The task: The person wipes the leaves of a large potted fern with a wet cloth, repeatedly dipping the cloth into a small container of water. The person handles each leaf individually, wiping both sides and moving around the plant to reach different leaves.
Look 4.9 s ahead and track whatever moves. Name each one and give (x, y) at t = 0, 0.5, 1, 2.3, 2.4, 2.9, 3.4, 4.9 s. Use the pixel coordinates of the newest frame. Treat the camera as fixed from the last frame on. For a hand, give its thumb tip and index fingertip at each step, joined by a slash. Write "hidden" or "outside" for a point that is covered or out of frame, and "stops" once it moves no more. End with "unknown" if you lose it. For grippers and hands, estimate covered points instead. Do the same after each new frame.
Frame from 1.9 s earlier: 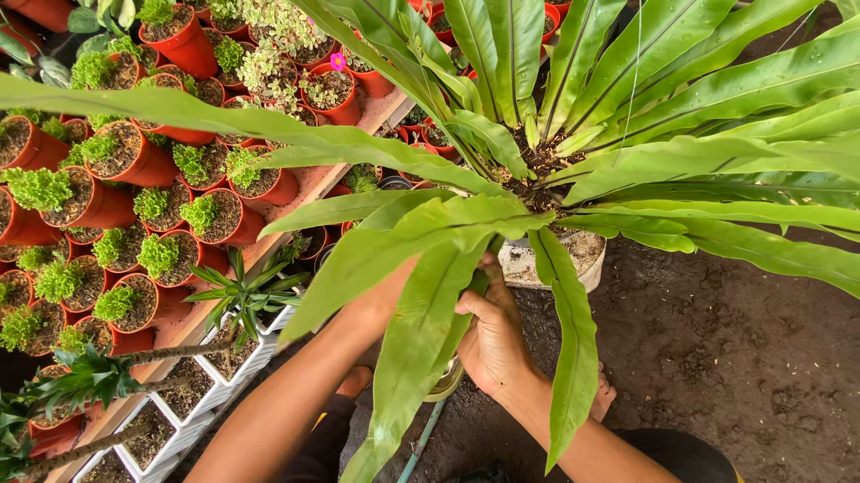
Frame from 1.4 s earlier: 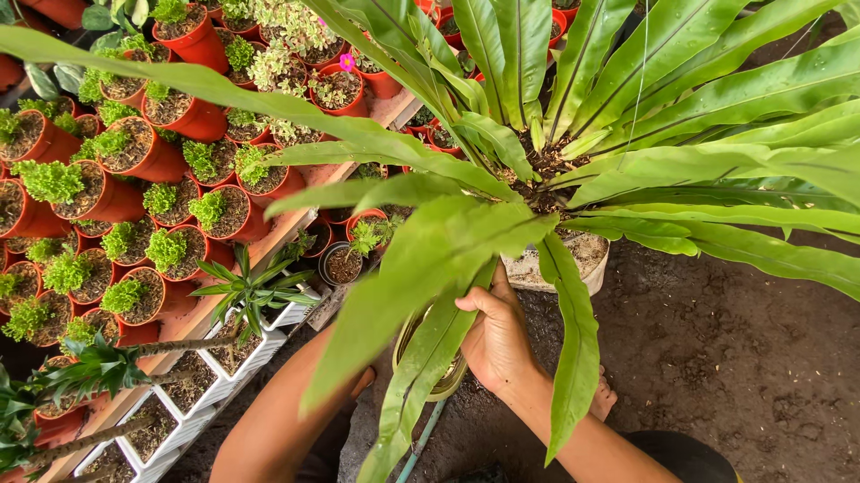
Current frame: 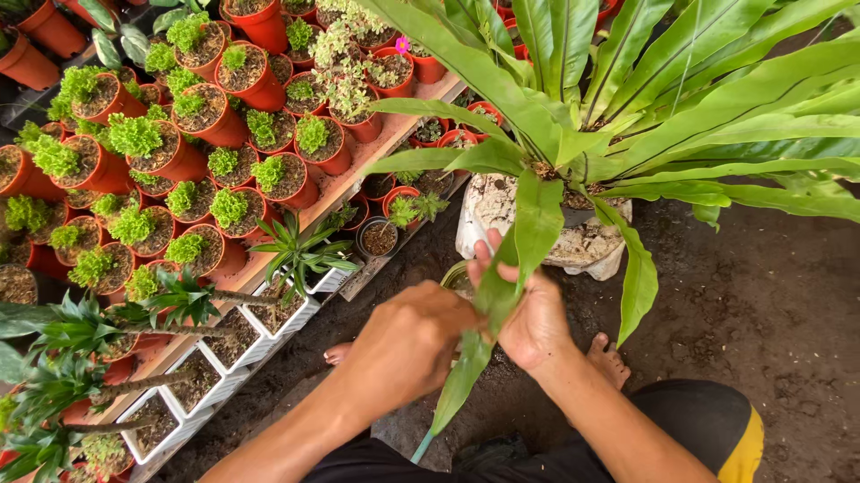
small tan wiping cloth: hidden hidden (410, 325) (468, 363) (468, 363) (469, 319) (456, 319) hidden
left hand: (446, 333)/(479, 317) (448, 353)/(474, 338) (399, 321)/(410, 312) (462, 360)/(472, 355) (461, 361)/(471, 356) (467, 322)/(470, 315) (450, 327)/(455, 318) (567, 250)/(586, 241)
right hand: (500, 263)/(494, 234) (512, 275)/(492, 251) (510, 295)/(480, 285) (630, 213)/(611, 211) (636, 215)/(615, 213) (616, 264)/(616, 245) (593, 250)/(541, 260) (571, 293)/(551, 271)

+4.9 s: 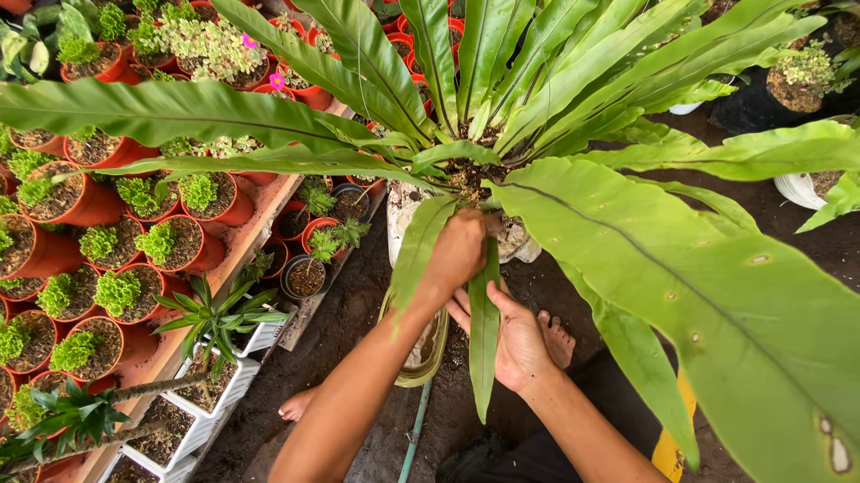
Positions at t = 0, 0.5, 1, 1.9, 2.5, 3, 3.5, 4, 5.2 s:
small tan wiping cloth: hidden hidden hidden (407, 328) (400, 329) (396, 309) (475, 334) (455, 364) hidden
left hand: (481, 242)/(496, 230) (475, 237)/(497, 219) (475, 244)/(499, 227) (394, 323)/(408, 308) (401, 335)/(402, 329) (400, 304)/(403, 292) (458, 361)/(473, 336) (420, 389)/(446, 366) (399, 269)/(405, 249)
right hand: (491, 282)/(471, 265) (484, 292)/(482, 257) (485, 291)/(481, 254) (473, 303)/(476, 249) (464, 315)/(463, 268) (466, 318)/(464, 269) (517, 307)/(465, 277) (463, 323)/(466, 274) (461, 235)/(445, 227)

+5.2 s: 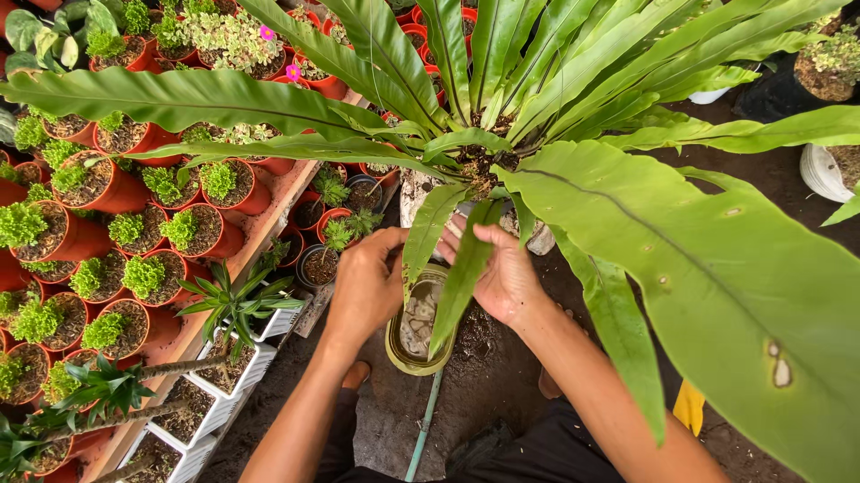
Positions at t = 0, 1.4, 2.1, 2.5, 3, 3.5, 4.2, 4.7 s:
small tan wiping cloth: hidden hidden hidden hidden (491, 260) (482, 301) (408, 318) (406, 323)
left hand: (410, 255)/(416, 235) (483, 250)/(506, 238) (489, 232)/(511, 215) (479, 291)/(504, 269) (463, 287)/(482, 262) (466, 327)/(479, 294) (397, 315)/(405, 309) (410, 330)/(413, 324)
right hand: (473, 223)/(457, 216) (492, 274)/(491, 228) (492, 279)/(495, 230) (536, 242)/(491, 227) (501, 260)/(485, 243) (513, 257)/(473, 238) (476, 287)/(478, 239) (481, 283)/(483, 239)

